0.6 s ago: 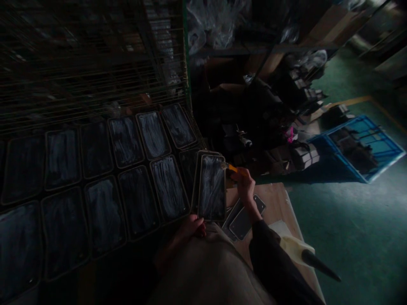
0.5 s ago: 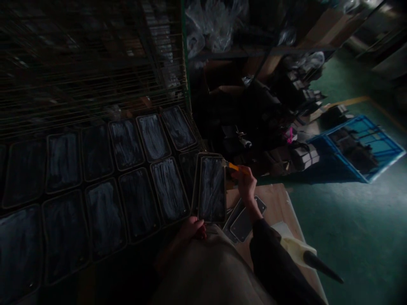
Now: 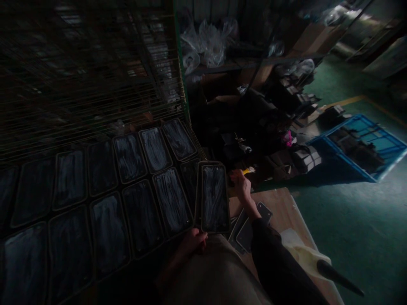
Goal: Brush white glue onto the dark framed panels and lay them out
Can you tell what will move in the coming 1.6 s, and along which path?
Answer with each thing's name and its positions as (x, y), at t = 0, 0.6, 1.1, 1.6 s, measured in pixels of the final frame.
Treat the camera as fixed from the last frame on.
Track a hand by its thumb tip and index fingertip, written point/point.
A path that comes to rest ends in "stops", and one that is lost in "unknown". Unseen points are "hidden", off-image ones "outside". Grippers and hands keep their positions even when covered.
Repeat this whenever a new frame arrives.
yellow-handled glue brush: (245, 172) (241, 171) (247, 179) (243, 180)
dark framed panel: (214, 197) (216, 198) (219, 205) (217, 207)
left hand: (209, 232)/(206, 238) (209, 194)/(210, 195) (215, 180)/(214, 179) (210, 182)/(210, 181)
right hand: (236, 177)/(233, 172) (231, 178)/(231, 177) (232, 190)/(234, 188) (228, 193)/(230, 190)

